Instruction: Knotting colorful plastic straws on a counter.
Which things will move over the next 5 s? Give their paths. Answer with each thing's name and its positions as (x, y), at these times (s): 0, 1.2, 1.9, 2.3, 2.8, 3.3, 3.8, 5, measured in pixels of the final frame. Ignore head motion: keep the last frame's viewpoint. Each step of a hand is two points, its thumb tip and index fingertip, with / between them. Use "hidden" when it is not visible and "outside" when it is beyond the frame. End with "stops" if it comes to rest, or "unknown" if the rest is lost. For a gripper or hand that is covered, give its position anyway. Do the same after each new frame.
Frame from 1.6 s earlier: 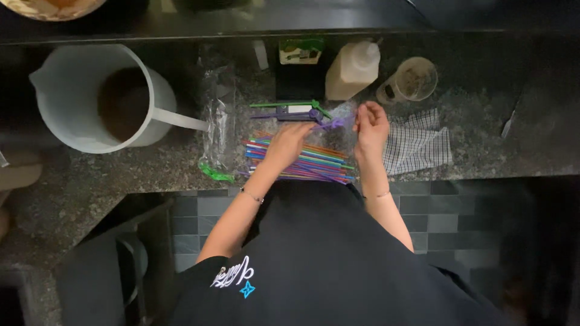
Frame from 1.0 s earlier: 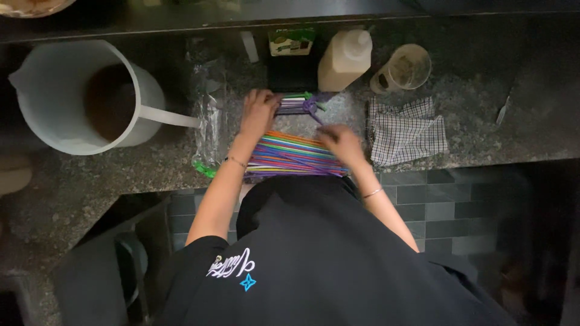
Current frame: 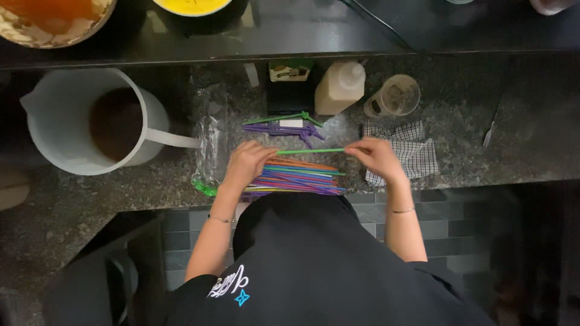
green plastic straw: (308, 151) (326, 139) (324, 135) (277, 164) (279, 168) (286, 165) (288, 163) (294, 146)
left hand: (271, 156)/(276, 148) (305, 156)/(307, 146) (292, 153)/(296, 151) (272, 145)/(275, 149) (268, 148)/(272, 146) (285, 155)/(285, 142) (285, 152)/(292, 144) (288, 153)/(292, 141)
right hand: (349, 151)/(349, 148) (340, 131)/(332, 128) (361, 122)/(353, 110) (290, 156)/(279, 151) (288, 153)/(288, 146) (292, 159)/(288, 150) (293, 161)/(290, 152) (329, 124)/(325, 122)

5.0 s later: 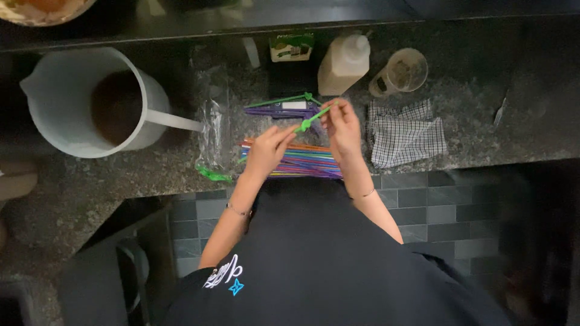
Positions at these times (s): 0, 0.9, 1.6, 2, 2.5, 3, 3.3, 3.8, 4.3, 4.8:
green plastic straw: (297, 129) (275, 97) stops
orange plastic straw: hidden (300, 147) (315, 122) (245, 129) (303, 121) (314, 136) (332, 135) (297, 114) (291, 142) (300, 141)
left hand: (291, 137)/(295, 125) (285, 149)/(288, 141) (275, 140)/(278, 136) (288, 144)/(289, 138) (302, 144)/(303, 126) (299, 147)/(299, 144) (298, 155)/(297, 157) (278, 132)/(275, 128) (272, 120)/(283, 110) (282, 119)/(290, 127)
right hand: (333, 108)/(329, 106) (317, 156)/(321, 151) (361, 107)/(359, 96) (304, 151)/(298, 143) (338, 136)/(336, 129) (344, 122)/(335, 126) (385, 103)/(377, 109) (341, 100)/(327, 100) (304, 138)/(296, 135) (306, 117)/(309, 93)

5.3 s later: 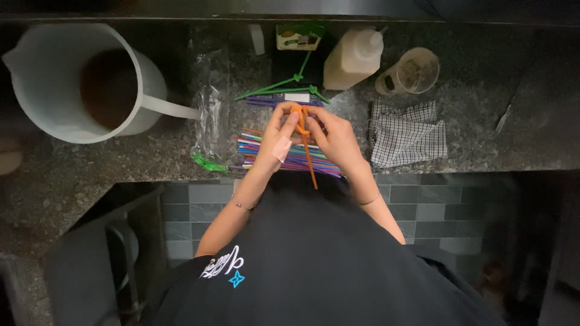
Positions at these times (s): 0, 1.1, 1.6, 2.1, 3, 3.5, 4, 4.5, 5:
orange plastic straw: (304, 139) (304, 145) (296, 134) (301, 130) (296, 114) (284, 103) stops
orange plastic straw: hidden hidden hidden hidden (294, 139) (295, 142) (298, 133) (273, 106) (268, 114)
left hand: (294, 114)/(298, 110) (292, 118)/(296, 116) (269, 108)/(275, 109) (294, 119)/(290, 99) (279, 136)/(277, 121) (282, 142)/(280, 137) (278, 138)/(280, 133) (273, 117)/(282, 113) (260, 100)/(268, 99)
right hand: (309, 120)/(307, 108) (311, 120)/(305, 117) (307, 121)/(302, 133) (314, 116)/(308, 141) (320, 109)/(317, 103) (310, 131)/(308, 124) (322, 133)/(323, 128) (291, 157)/(276, 147) (291, 179)/(288, 174)

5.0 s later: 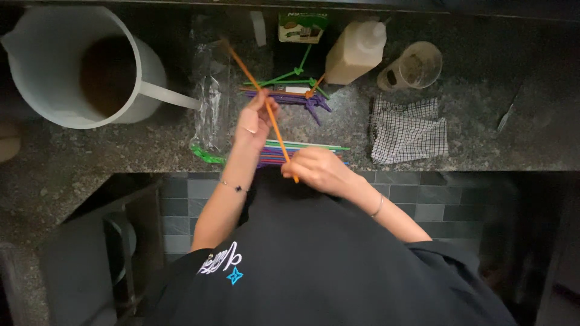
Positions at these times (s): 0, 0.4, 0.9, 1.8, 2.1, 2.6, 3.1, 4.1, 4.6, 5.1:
orange plastic straw: (269, 109) (294, 108) (314, 129) (310, 144) (302, 133) (301, 134) (293, 150) (308, 112) (351, 155) (351, 155)
white plastic straw: (299, 143) (299, 143) (299, 143) (299, 143) (299, 143) (299, 143) (299, 143) (299, 143) (303, 144) (317, 119)
left hand: (262, 95)/(269, 94) (292, 123)/(297, 107) (287, 141)/(293, 135) (293, 127)/(300, 122) (285, 124)/(296, 119) (288, 128)/(297, 124) (288, 124)/(295, 122) (282, 114)/(276, 93) (282, 145)/(284, 136) (280, 132)/(281, 125)
right hand: (292, 174)/(289, 168) (294, 164)/(288, 151) (308, 130)/(306, 105) (312, 141)/(307, 130) (307, 138)/(301, 125) (314, 138)/(300, 124) (301, 142)/(301, 134) (318, 113)/(310, 110) (316, 152)/(314, 143) (350, 121)/(351, 113)

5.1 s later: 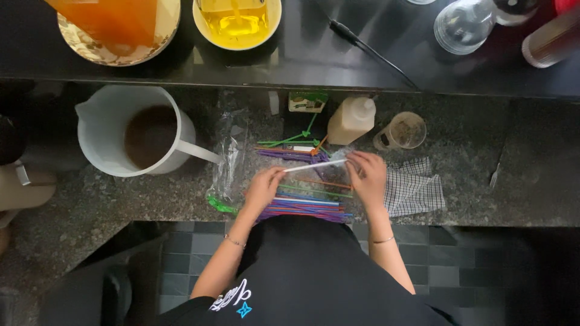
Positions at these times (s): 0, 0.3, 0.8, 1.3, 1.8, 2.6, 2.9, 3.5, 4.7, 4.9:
white plastic straw: (314, 165) (288, 160) (276, 162) (268, 176) (272, 150) (301, 195) (307, 198) (297, 195) (294, 186) (296, 186)
left hand: (283, 177)/(284, 171) (293, 181)/(301, 182) (279, 170)/(287, 173) (255, 147)/(259, 150) (287, 177)/(289, 162) (298, 192)/(299, 186) (296, 183)/(299, 178) (278, 175)/(285, 181) (276, 173)/(279, 171) (267, 164)/(269, 162)
right hand: (346, 168)/(346, 161) (313, 189)/(307, 179) (297, 201)/(293, 194) (288, 228)/(285, 222) (303, 195)/(298, 194) (305, 186)/(297, 186) (306, 187)/(300, 189) (295, 199)/(288, 183) (296, 194)/(291, 183) (300, 193)/(295, 180)

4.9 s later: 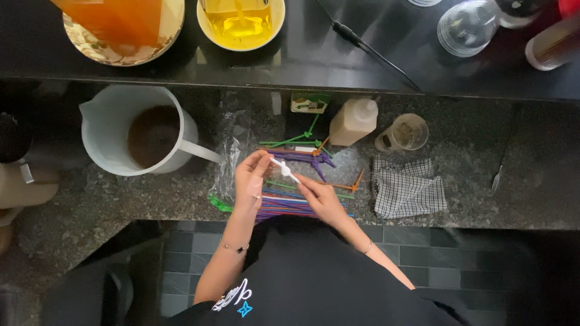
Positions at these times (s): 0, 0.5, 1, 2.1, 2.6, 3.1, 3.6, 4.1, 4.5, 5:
white plastic straw: (295, 180) (316, 177) (316, 182) (304, 156) (312, 155) (286, 148) stops
white plastic straw: hidden hidden hidden hidden (290, 194) (288, 191) (294, 180) (262, 160) (233, 171) (248, 155)
left hand: (266, 158)/(269, 156) (307, 169)/(309, 163) (301, 167)/(306, 165) (297, 189)/(295, 175) (301, 173)/(297, 169) (268, 152)/(268, 147) (303, 185)/(306, 179) (261, 162)/(274, 173) (209, 163)/(227, 175) (221, 144)/(234, 147)
right hand: (300, 187)/(295, 175) (314, 184)/(312, 175) (316, 189)/(315, 179) (324, 165)/(320, 166) (315, 198)/(314, 186) (317, 192)/(317, 187) (327, 180)/(324, 172) (302, 205)/(298, 202) (304, 208)/(305, 209) (323, 166)/(316, 155)

